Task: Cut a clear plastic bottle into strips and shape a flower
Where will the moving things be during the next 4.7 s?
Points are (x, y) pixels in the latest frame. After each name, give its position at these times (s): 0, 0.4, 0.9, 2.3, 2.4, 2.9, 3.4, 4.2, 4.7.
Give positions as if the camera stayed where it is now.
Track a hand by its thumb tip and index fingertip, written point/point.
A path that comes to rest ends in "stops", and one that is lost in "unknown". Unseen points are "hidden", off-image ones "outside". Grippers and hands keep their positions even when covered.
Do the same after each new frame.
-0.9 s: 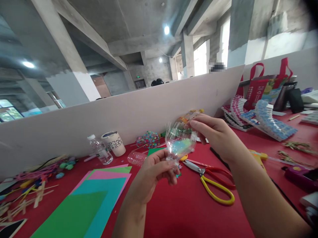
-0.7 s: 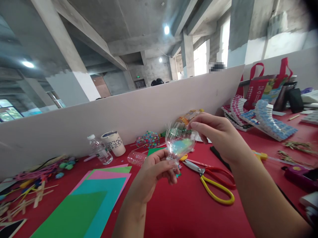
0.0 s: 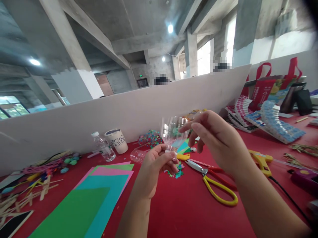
clear plastic bottle top cut into strips: (174, 137) (171, 134) (166, 133) (163, 130) (163, 130) (159, 134) (160, 134) (177, 139) (175, 140)
left hand: (175, 152)/(172, 151) (176, 150)/(173, 150) (173, 147)/(170, 147) (172, 146)/(170, 144) (171, 147)/(170, 143) (168, 148)/(168, 141) (167, 147)/(169, 144) (181, 154)/(182, 153) (177, 152)/(178, 158)
right hand: (194, 126)/(194, 132) (181, 140)/(179, 141) (180, 138)/(173, 136) (175, 143)/(174, 146) (175, 143)/(175, 148) (171, 147)/(170, 151) (173, 147)/(172, 150) (196, 131)/(188, 126) (194, 132)/(181, 125)

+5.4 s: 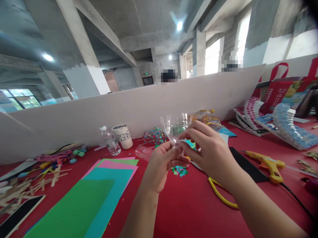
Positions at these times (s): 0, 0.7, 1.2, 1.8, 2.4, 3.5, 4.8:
clear plastic bottle top cut into strips: (176, 133) (173, 132) (175, 133) (177, 134) (177, 132) (188, 136) (178, 135)
left hand: (183, 146)/(186, 146) (180, 146)/(182, 146) (181, 149)/(184, 146) (182, 145)/(185, 150) (181, 145)/(186, 149) (188, 150)/(192, 153) (184, 147)/(187, 152)
right hand: (185, 142)/(182, 143) (181, 143)/(179, 147) (183, 143)/(181, 147) (188, 139)/(184, 142) (191, 137)/(185, 138) (206, 125)/(197, 119) (192, 135)/(185, 133)

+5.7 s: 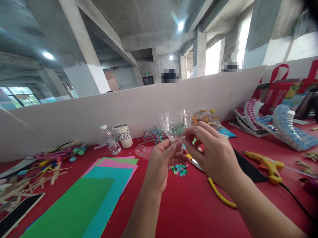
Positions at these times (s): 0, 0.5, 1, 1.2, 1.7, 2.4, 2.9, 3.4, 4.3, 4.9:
clear plastic bottle top cut into strips: (175, 130) (175, 130) (174, 130) (175, 129) (172, 132) (165, 137) (179, 129) (186, 131) (178, 131) (180, 136)
left hand: (181, 142)/(185, 145) (180, 141)/(183, 144) (179, 141)/(183, 146) (182, 142)/(185, 145) (179, 145)/(177, 136) (173, 143)/(171, 135) (186, 140)/(189, 142) (185, 144)/(192, 148) (181, 142)/(189, 146) (183, 147)/(186, 152)
right hand: (188, 140)/(185, 142) (185, 140)/(184, 144) (183, 141)/(182, 145) (187, 139)/(184, 143) (187, 146)/(182, 148) (184, 146)/(179, 146) (195, 140)/(195, 145) (201, 128)/(200, 128) (187, 139)/(189, 140) (189, 142)/(188, 117)

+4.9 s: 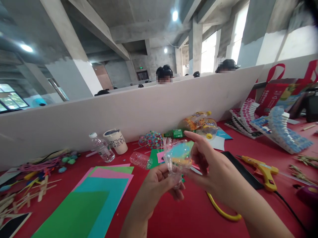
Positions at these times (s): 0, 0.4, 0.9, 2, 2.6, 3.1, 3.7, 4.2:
clear plastic bottle top cut into strips: (177, 159) (178, 157) (172, 154) (175, 155) (171, 152) stops
left hand: (181, 173)/(184, 175) (180, 172)/(183, 175) (175, 166)/(179, 168) (177, 168)/(181, 171) (174, 164)/(179, 173) (173, 164)/(179, 173) (175, 168)/(180, 169) (175, 167)/(177, 167)
right hand: (187, 167)/(185, 137) (189, 167)/(185, 142) (187, 162)/(184, 140) (183, 163)/(179, 164) (180, 164)/(180, 169) (179, 164)/(180, 170) (181, 166)/(179, 170) (180, 170)/(175, 171)

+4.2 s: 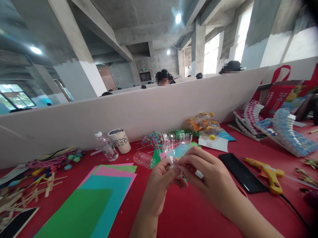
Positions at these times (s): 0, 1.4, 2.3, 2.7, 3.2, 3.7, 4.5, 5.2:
clear plastic bottle top cut into strips: (176, 151) (179, 152) (179, 151) (185, 156) (187, 155) (184, 154) (182, 153) (177, 150)
left hand: (180, 165)/(182, 165) (182, 164)/(185, 168) (179, 162)/(191, 170) (187, 168)/(193, 172) (193, 169)/(191, 168) (189, 167)/(186, 166) (185, 164)/(186, 165) (179, 160)/(181, 163)
right hand: (185, 168)/(180, 169) (193, 161)/(189, 156) (190, 162)/(189, 164) (200, 156)/(201, 163) (208, 153)/(202, 142) (206, 152)/(201, 146) (203, 151)/(197, 149) (197, 160)/(188, 157)

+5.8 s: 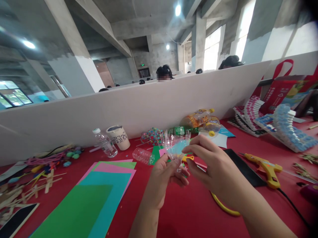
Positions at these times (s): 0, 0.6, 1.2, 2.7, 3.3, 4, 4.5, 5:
clear plastic bottle top cut into strips: (175, 146) (176, 146) (174, 145) (176, 145) (186, 150) (183, 150) (179, 146) (176, 145)
left hand: (180, 157)/(181, 160) (179, 159)/(183, 164) (175, 156)/(181, 163) (176, 158)/(184, 169) (182, 161)/(188, 169) (181, 160)/(187, 166) (178, 157)/(183, 165) (177, 156)/(183, 164)
right hand: (192, 158)/(183, 156) (188, 159)/(186, 163) (182, 157)/(180, 162) (187, 157)/(185, 160) (202, 145)/(196, 132) (201, 155)/(204, 156) (188, 155)/(185, 158) (184, 157)/(184, 161)

